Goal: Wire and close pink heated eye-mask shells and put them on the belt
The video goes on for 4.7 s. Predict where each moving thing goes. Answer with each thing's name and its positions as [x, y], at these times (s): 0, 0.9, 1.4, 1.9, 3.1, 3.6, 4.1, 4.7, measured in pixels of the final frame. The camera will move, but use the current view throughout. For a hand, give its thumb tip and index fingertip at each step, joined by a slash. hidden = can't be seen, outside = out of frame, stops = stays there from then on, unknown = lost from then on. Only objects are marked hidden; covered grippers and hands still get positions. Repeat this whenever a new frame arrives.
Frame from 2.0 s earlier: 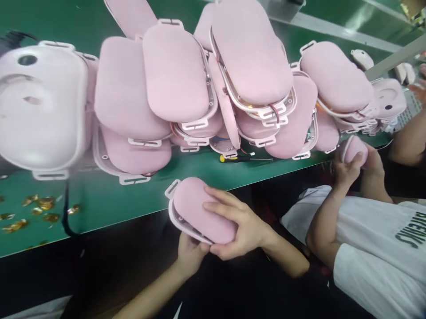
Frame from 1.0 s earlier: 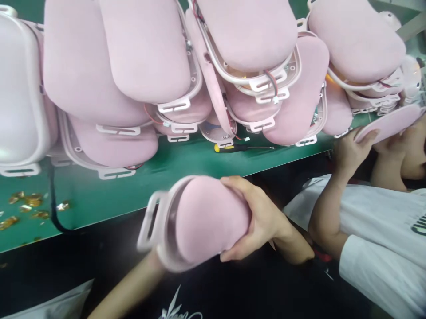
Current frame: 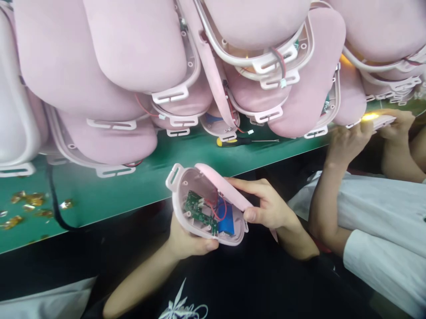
pink eye-mask shell: [210, 206] [213, 203] [198, 210] [212, 237] [204, 185] [215, 208] [191, 184] [201, 184]
left hand: [222, 242]/[216, 198] [225, 233]/[221, 199] [204, 253]/[222, 195] [217, 270]/[244, 235] [190, 188]/[189, 180] [200, 244]/[201, 235] [174, 206]/[174, 194] [194, 193]/[198, 181]
right hand: [242, 226]/[219, 180] [228, 236]/[223, 179] [223, 237]/[209, 200] [215, 258]/[201, 232] [218, 192]/[214, 176] [216, 230]/[207, 219] [208, 194]/[204, 172] [207, 198]/[201, 180]

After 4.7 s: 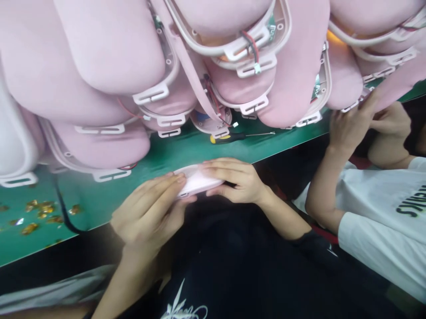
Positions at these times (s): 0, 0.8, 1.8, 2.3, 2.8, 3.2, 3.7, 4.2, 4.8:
pink eye-mask shell: [194, 181] [183, 192] [177, 192] [177, 188] [161, 217] [218, 218] [226, 210] [224, 208] [220, 208]
left hand: [190, 190]/[190, 178] [171, 195]/[180, 184] [204, 212]/[161, 158] [185, 211]/[162, 147] [140, 227]/[189, 171] [213, 224]/[220, 207] [222, 213]/[226, 202] [223, 211]/[224, 201] [213, 210]/[218, 204]
right hand: [202, 194]/[195, 177] [181, 196]/[183, 183] [174, 222]/[176, 155] [170, 214]/[156, 143] [179, 199]/[173, 153] [216, 225]/[215, 207] [229, 209]/[224, 206] [224, 209]/[223, 201] [218, 205]/[218, 200]

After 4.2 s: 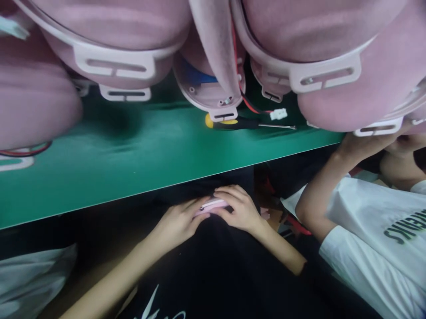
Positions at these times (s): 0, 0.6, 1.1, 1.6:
pink eye-mask shell: [212, 206] [206, 200] [195, 228] [104, 226]
left hand: [209, 210]/[212, 196] [198, 201]/[204, 194] [193, 254]/[222, 196] [176, 256]/[99, 165]
right hand: [211, 207]/[211, 196] [204, 198]/[205, 190] [211, 234]/[210, 226] [259, 134]/[250, 113]

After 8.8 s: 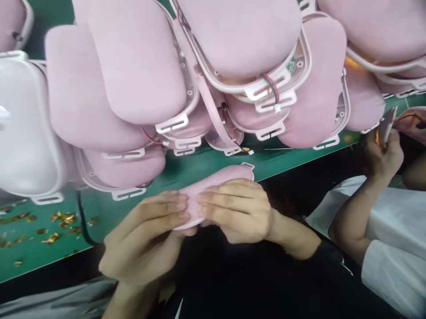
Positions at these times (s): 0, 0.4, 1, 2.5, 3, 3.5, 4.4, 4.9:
pink eye-mask shell: [203, 195] [193, 196] [197, 190] outside outside outside hidden hidden
left hand: [192, 211]/[192, 218] [179, 208]/[181, 202] [194, 197]/[200, 200] unknown
right hand: [200, 216]/[198, 210] [208, 199]/[205, 188] [216, 190]/[204, 191] unknown

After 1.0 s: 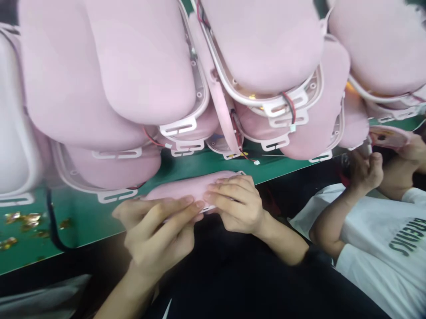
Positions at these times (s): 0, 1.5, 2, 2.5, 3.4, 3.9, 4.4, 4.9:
pink eye-mask shell: [190, 192] [300, 10] [300, 10] [300, 10] hidden hidden hidden hidden
pink eye-mask shell: hidden hidden hidden [193, 219] [188, 226] stops

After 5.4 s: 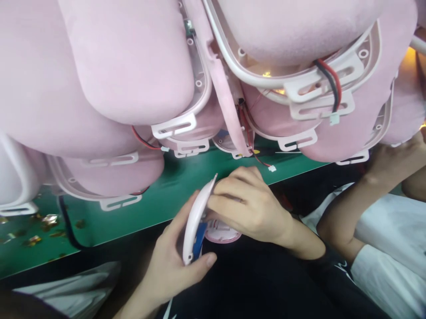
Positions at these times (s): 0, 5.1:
pink eye-mask shell: [205, 222] [208, 212]
left hand: [217, 245]/[201, 198] [233, 238]/[217, 210]
right hand: [209, 200]/[208, 205] [236, 231]/[232, 200]

